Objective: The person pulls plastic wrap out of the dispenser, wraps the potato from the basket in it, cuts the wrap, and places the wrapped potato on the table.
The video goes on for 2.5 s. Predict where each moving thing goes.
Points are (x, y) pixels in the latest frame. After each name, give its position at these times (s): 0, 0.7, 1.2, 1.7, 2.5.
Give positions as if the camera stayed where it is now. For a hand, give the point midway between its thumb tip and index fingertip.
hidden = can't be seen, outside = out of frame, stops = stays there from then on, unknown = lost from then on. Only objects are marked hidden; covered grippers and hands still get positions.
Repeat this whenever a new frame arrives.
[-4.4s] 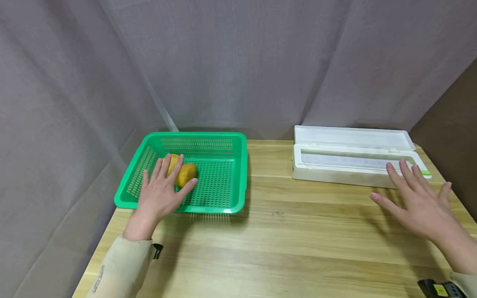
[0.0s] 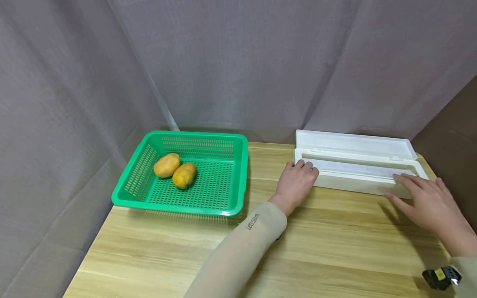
clear plastic wrap sheet: (353, 169) (353, 169) (355, 169) (356, 168) (359, 161)
left hand: (316, 174) (319, 173) (319, 168) (321, 161) (320, 149)
right hand: (395, 184) (397, 183) (399, 179) (405, 171) (412, 160)

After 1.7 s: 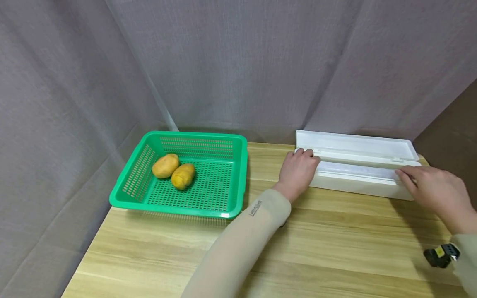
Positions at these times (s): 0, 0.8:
left hand: (321, 162) (320, 149)
right hand: (406, 172) (413, 161)

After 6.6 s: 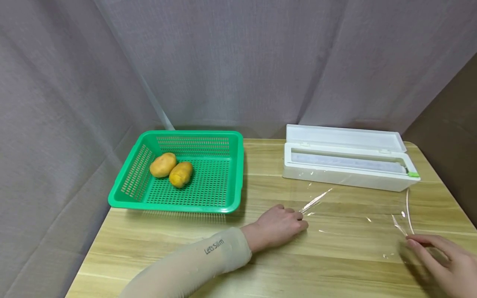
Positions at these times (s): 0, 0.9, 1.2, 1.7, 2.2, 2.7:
clear plastic wrap sheet: (356, 210) (348, 205) (341, 206) stops
left hand: (307, 227) (310, 222) (311, 219) (306, 204) (263, 167) unknown
right hand: (414, 236) (381, 224) (376, 223) stops

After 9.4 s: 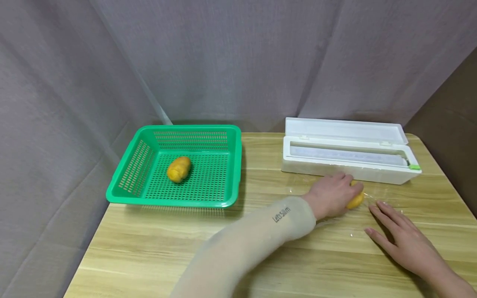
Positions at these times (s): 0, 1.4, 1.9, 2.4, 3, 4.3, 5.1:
clear plastic wrap sheet: (345, 218) (345, 218) (345, 218) (344, 210) (344, 209) (348, 204) (351, 195)
left hand: (360, 197) (328, 211) (312, 227) (310, 225) (307, 220) (309, 210) (311, 189)
right hand: (375, 215) (375, 216) (380, 214) (391, 212) (387, 232) (399, 228) (399, 204)

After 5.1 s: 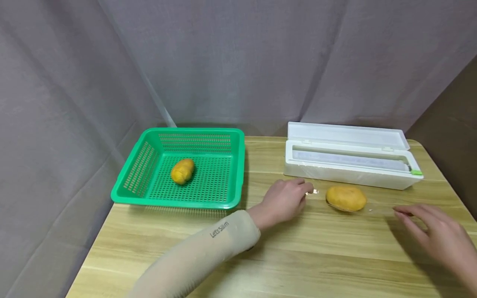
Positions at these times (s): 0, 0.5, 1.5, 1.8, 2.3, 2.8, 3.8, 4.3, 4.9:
left hand: (313, 193) (310, 186) (308, 186) (310, 183) (350, 197) (354, 195) (353, 190) stops
right hand: (401, 209) (398, 202) (391, 199) (392, 200) (393, 199) (393, 200) (400, 201) (368, 206) (361, 201)

